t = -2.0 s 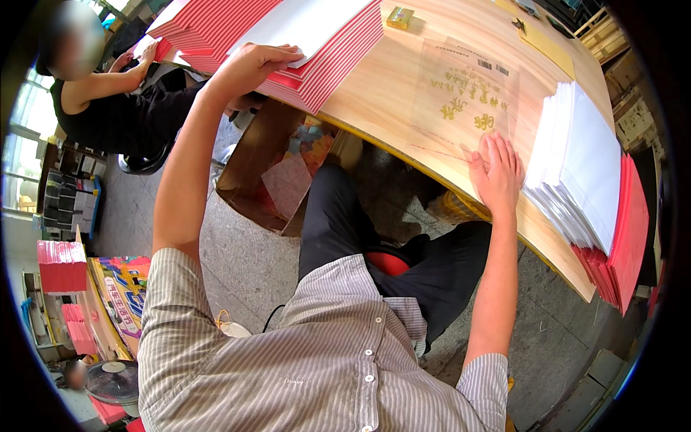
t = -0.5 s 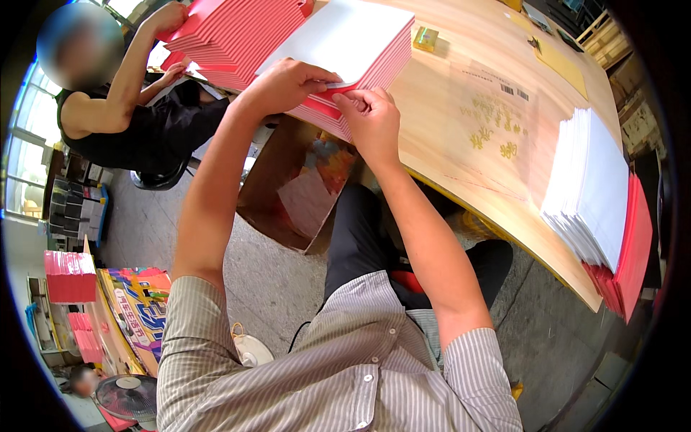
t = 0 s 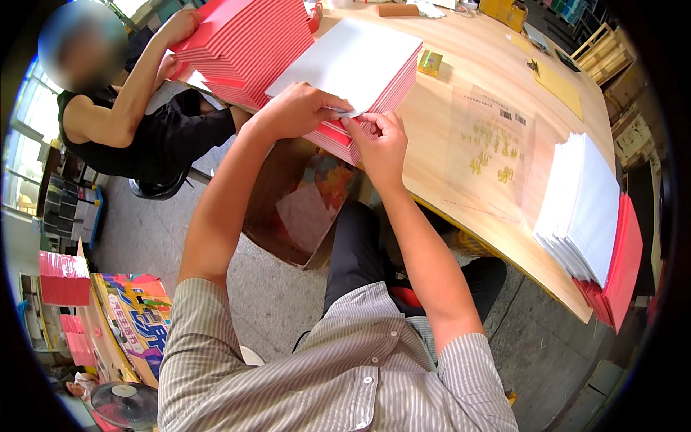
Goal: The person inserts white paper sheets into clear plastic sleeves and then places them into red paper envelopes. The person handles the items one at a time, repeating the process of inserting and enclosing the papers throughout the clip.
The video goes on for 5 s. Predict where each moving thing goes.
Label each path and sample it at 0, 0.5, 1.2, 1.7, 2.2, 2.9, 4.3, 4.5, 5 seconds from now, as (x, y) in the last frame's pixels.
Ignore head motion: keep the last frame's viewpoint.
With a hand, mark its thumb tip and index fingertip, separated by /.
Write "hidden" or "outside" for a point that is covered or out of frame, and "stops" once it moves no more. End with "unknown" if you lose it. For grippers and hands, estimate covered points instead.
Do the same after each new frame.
bundle of white paper sheets: (345, 65) (346, 63) (346, 62) (346, 61) (345, 61) (345, 61) (352, 2) (439, 35) (483, 189)
left hand: (329, 115)/(346, 108) (332, 115)/(349, 106) (332, 110)/(344, 103) (334, 111)/(349, 105) (334, 112)/(349, 105) (332, 114)/(342, 103) (278, 34)/(284, 11) (333, 37)/(330, 30) (432, 146)/(432, 141)
right hand: (345, 123)/(361, 122) (347, 127)/(362, 122) (352, 127)/(360, 124) (341, 120)/(357, 119) (342, 122)/(356, 121) (351, 128)/(353, 120) (450, 167)/(466, 142) (524, 184)/(576, 159) (520, 223)/(522, 217)

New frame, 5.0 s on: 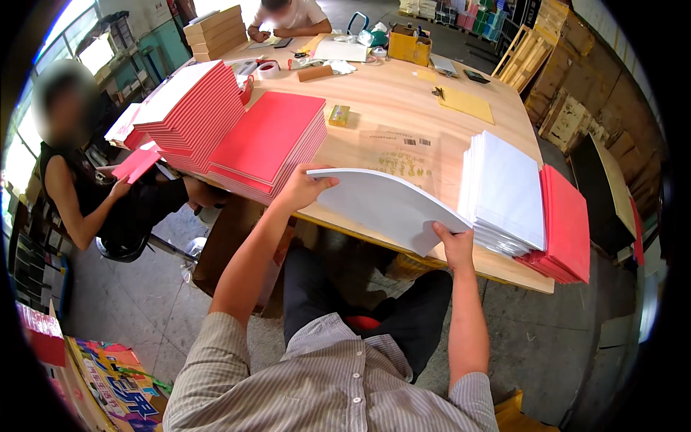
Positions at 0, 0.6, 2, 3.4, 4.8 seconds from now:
bundle of white paper sheets: (389, 205) (385, 194) (414, 299) (420, 296) (431, 304)
clear plastic sleeve with gold lettering: (399, 162) (399, 162) (398, 178) (393, 198) (394, 207)
left hand: (337, 181)/(337, 177) (335, 177)/(336, 168) (378, 217)/(375, 203) (379, 234)/(381, 234) (375, 255)/(382, 251)
right hand: (432, 224)/(434, 219) (424, 222)/(428, 210) (443, 338)/(450, 323) (450, 330)/(452, 318) (448, 345)/(451, 336)

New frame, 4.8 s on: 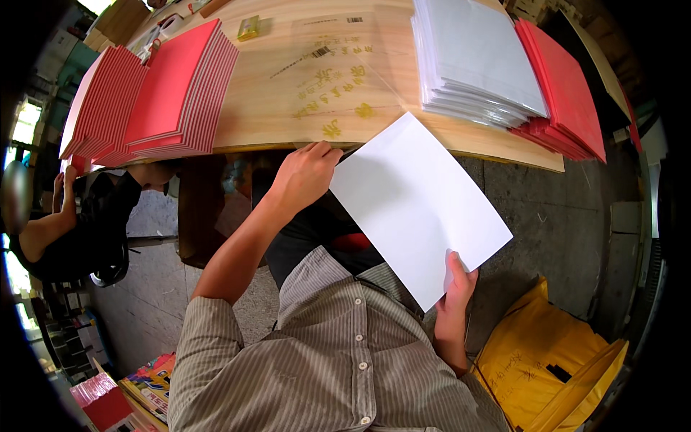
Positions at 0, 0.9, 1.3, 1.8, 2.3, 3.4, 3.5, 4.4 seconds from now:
bundle of white paper sheets: (420, 205) (414, 196) (410, 195) (408, 192) (406, 191) (388, 182) (385, 181) (366, 136)
clear plastic sleeve with gold lettering: (329, 97) (333, 91) (327, 91) (335, 88) (331, 95) (369, 153) (367, 152) (366, 136)
left hand: (329, 163)/(336, 156) (319, 161)/(333, 150) (315, 163)/(326, 153) (318, 170)/(321, 161) (330, 174)/(330, 162) (377, 220)/(385, 210) (372, 219)/(381, 208) (369, 219)/(376, 212)
right hand: (453, 254)/(454, 239) (444, 244)/(443, 234) (439, 243)/(437, 233) (440, 239)/(440, 226) (438, 237)/(438, 224) (418, 228)/(416, 217) (415, 226)/(413, 215) (403, 197)/(396, 189)

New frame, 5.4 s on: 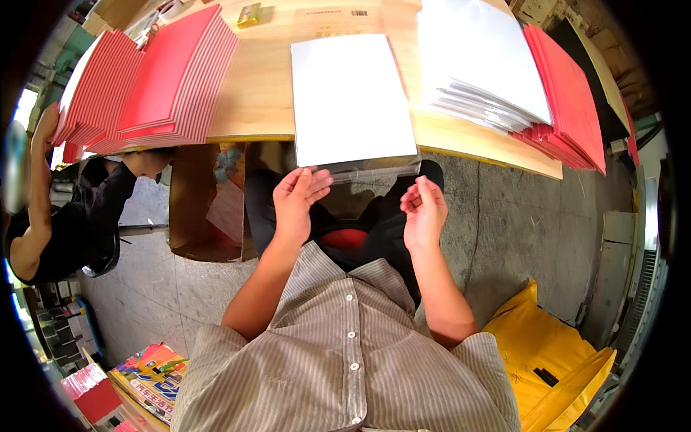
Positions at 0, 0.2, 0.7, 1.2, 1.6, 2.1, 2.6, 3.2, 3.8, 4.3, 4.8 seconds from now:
thin adhesive backing strip: (365, 173) (358, 174) (353, 175) (341, 178) (339, 177) (296, 202) hidden hidden hidden hidden hidden
left hand: (306, 170)/(315, 168) (302, 174)/(310, 170) (292, 193)/(288, 186) (408, 169)/(415, 160) (405, 172)/(412, 169) (268, 226)/(268, 227) (217, 230)/(218, 226) (208, 224)/(187, 205) (192, 227)/(187, 221) (319, 188)/(317, 161) (313, 167)/(312, 162)
right hand: (419, 178)/(411, 176) (421, 166)/(411, 158) (418, 168)/(415, 165) (420, 166)/(414, 164) (419, 160)/(413, 161) (428, 158)/(421, 158) (434, 158)/(430, 159) (435, 160)/(430, 162) (431, 160)/(424, 162) (434, 158)/(426, 159) (405, 157)/(410, 142)

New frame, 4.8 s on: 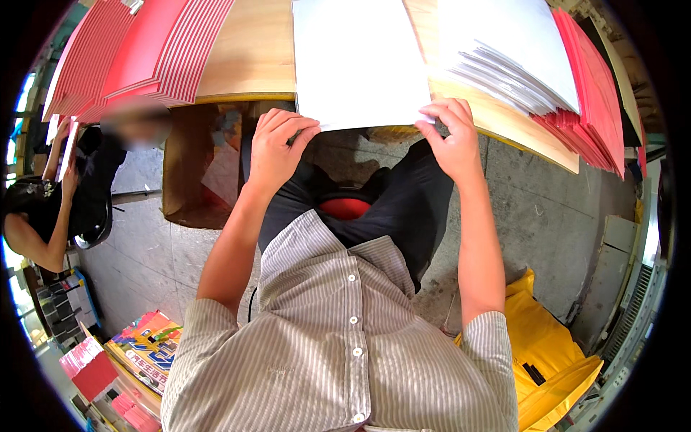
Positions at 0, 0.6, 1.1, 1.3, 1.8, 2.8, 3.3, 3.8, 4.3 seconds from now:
bundle of white paper sheets: (360, 58) (359, 60) (359, 62) (359, 61) (360, 58) (357, 56) (358, 60) (358, 57) (362, 39)
clear plastic sleeve with gold lettering: (360, 58) (359, 60) (359, 62) (359, 61) (360, 58) (357, 56) (358, 60) (358, 57) (362, 39)
left hand: (314, 130)/(312, 124) (310, 121)/(307, 118) (309, 119)/(303, 120) (310, 119)/(305, 120) (307, 118)/(300, 116) (324, 110)/(332, 114) (317, 112)/(337, 115) (337, 113)/(338, 114) (338, 119)/(337, 112)
right hand: (419, 126)/(426, 111) (427, 111)/(430, 111) (431, 106)/(434, 109) (431, 104)/(434, 107) (446, 100)/(450, 99) (367, 136)/(376, 108) (365, 137)/(372, 111) (399, 113)/(388, 119) (390, 119)/(383, 122)

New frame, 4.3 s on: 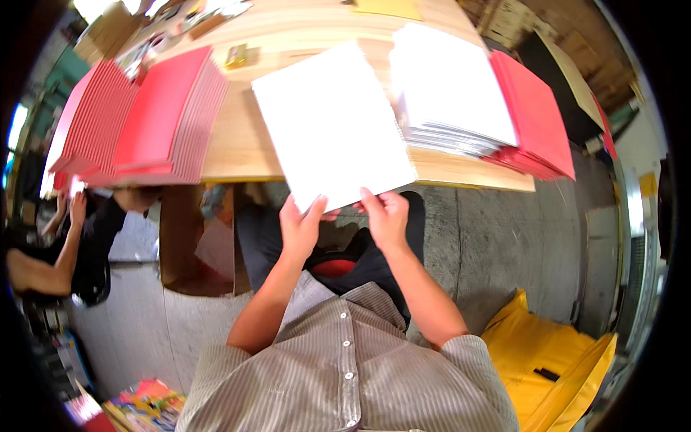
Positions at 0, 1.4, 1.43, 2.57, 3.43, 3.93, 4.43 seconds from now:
bundle of white paper sheets: (333, 124) (453, 81) (451, 74) stops
clear plastic sleeve with gold lettering: (333, 124) (453, 81) (451, 74) stops
left hand: (321, 195)/(319, 189) (301, 209)/(304, 198) (297, 208)/(299, 198) (161, 162)/(164, 137) stops
right hand: (362, 189)/(357, 192) (468, 124)/(470, 127) (461, 125)/(469, 118) (424, 112)/(424, 90) unknown

